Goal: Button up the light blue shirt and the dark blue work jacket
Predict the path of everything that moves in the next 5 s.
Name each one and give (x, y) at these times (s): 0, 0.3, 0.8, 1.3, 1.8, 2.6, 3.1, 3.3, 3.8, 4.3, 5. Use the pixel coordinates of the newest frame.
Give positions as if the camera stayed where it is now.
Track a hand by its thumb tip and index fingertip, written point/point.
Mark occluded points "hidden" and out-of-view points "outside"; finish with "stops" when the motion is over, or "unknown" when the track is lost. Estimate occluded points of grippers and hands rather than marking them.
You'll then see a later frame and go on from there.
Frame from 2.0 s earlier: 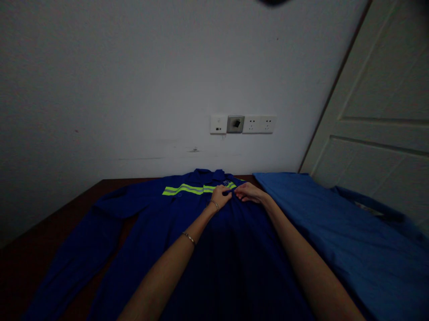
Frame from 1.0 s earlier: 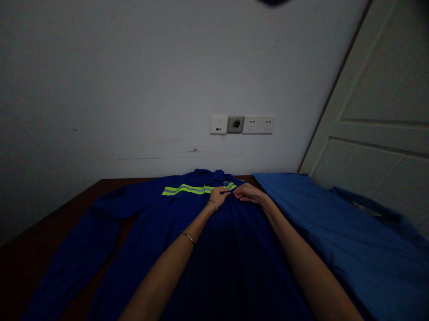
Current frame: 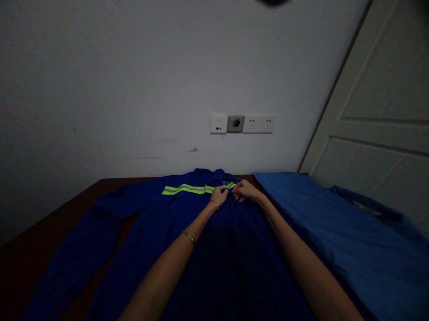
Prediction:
dark blue work jacket with reflective stripes: (216, 235) (216, 235) (216, 235) (216, 235) (216, 235) (216, 235) (216, 235) (216, 235) (209, 255) (209, 255) (194, 270)
left hand: (227, 189)/(230, 190) (227, 190)/(230, 189) (229, 189)/(231, 189) (228, 189)/(230, 190) (228, 189)/(230, 190) (228, 189)/(230, 191) (226, 187)/(229, 189) (222, 184)/(226, 187) (211, 158)/(218, 161) (202, 212)/(204, 213) (202, 220)/(205, 221)
right hand: (232, 193)/(233, 194) (232, 193)/(234, 193) (233, 192)/(233, 192) (235, 185)/(236, 184) (229, 191)/(232, 187) (232, 192)/(233, 187) (234, 189)/(235, 185) (237, 182)/(238, 179) (235, 178)/(232, 176) (214, 213)/(211, 216) (210, 219)/(214, 220)

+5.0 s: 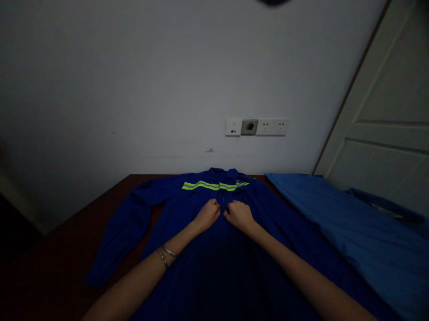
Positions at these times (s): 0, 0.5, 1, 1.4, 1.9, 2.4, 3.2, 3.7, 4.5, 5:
dark blue work jacket with reflective stripes: (222, 235) (223, 227) stops
left hand: (219, 210)/(222, 212) (222, 209)/(225, 207) (222, 208)/(226, 205) (222, 208)/(223, 203) (221, 208)/(224, 207) stops
right hand: (227, 210)/(230, 211) (231, 202)/(229, 202) unknown

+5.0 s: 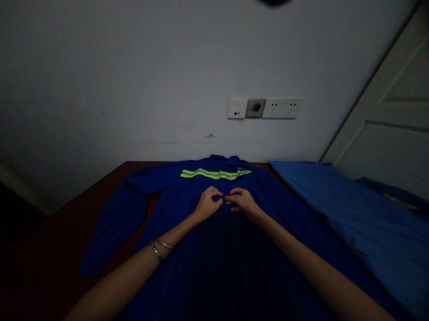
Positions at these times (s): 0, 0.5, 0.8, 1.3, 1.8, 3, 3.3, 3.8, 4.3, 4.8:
dark blue work jacket with reflective stripes: (223, 225) (222, 225) (222, 226) (222, 230) (221, 239) stops
left hand: (221, 199)/(225, 197) (220, 197)/(224, 196) (220, 197)/(224, 197) (220, 201)/(224, 201) (219, 240)/(223, 238) (225, 234)/(228, 233) (226, 231)/(228, 232) (227, 230)/(227, 231) (226, 229)/(227, 229) (225, 226)/(228, 229)
right hand: (225, 197)/(231, 193) (225, 198)/(230, 195) (227, 198)/(228, 198) (232, 221)/(230, 221) (234, 241)/(236, 238) (239, 227)/(234, 221) (239, 225)/(232, 220) (239, 229)/(232, 225) (236, 231)/(229, 227) (232, 228)/(229, 229)

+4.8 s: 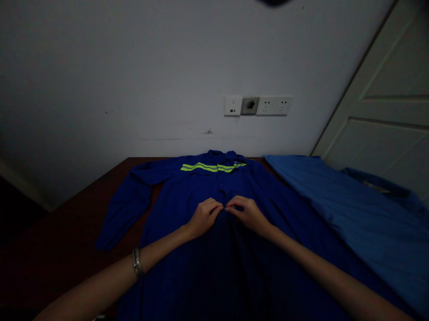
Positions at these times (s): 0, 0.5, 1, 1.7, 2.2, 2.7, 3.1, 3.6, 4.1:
right hand: (228, 209)/(226, 210) (229, 210)/(225, 212) (230, 212)/(226, 211) (231, 209)/(231, 209) (228, 214)/(225, 218) (227, 212)/(226, 216) (229, 213)/(226, 214) (228, 211)/(228, 216) (231, 221)/(236, 228)

